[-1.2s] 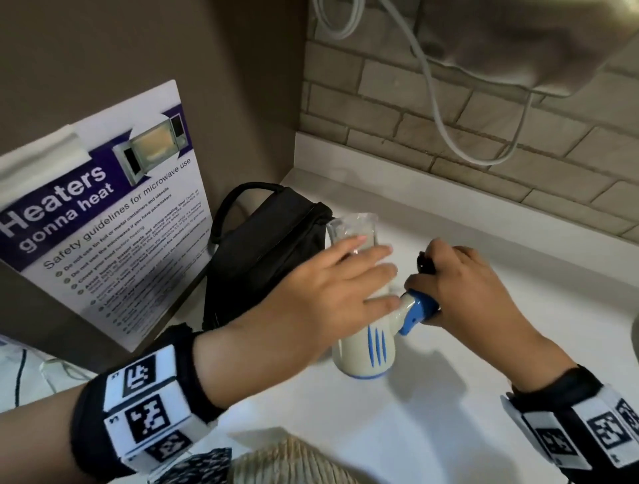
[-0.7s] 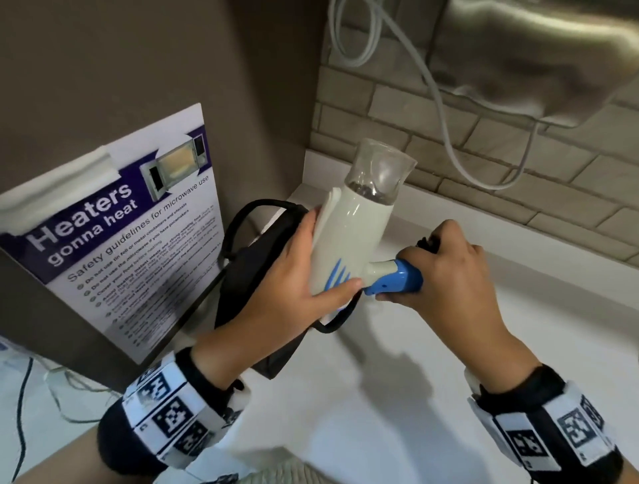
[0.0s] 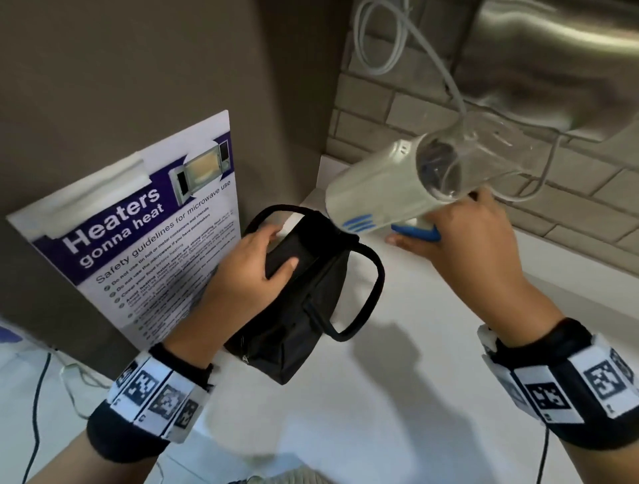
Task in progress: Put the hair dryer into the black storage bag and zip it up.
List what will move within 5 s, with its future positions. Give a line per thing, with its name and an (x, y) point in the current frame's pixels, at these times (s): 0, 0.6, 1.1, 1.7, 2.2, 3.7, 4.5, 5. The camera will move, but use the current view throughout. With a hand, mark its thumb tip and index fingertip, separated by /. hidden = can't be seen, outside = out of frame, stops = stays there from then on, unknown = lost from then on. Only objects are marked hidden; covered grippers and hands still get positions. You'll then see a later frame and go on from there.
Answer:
white and blue hair dryer: (404, 185) (300, 319) (289, 312) (288, 317) (284, 313) (279, 305) (279, 305) hidden
black storage bag: (298, 294) (296, 291) (299, 294) (301, 295) (298, 296) (294, 296) (302, 290) (314, 283)
left hand: (296, 253)/(285, 227) (271, 244)/(268, 250) (271, 243)/(268, 252) (284, 252)/(276, 250) (267, 247)/(266, 252) (269, 299)/(246, 320) (271, 339)/(268, 355) (263, 329)/(245, 347)
right hand: (392, 237)/(423, 229) (340, 268)/(324, 281) (332, 284)/(304, 292) (317, 292)/(297, 294) (320, 300)/(299, 299) (318, 251)/(317, 265) (299, 295)/(302, 310) (273, 323)/(272, 324)

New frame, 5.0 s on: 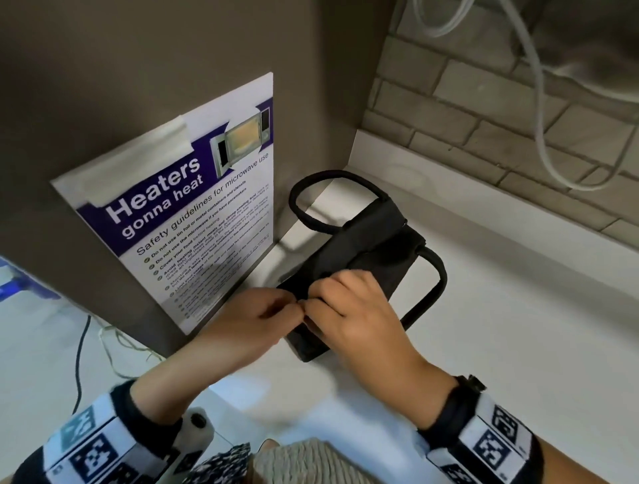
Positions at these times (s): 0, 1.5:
left hand: (299, 311)/(280, 328) (323, 282)/(308, 288)
right hand: (309, 305)/(307, 307) (404, 208)/(410, 215)

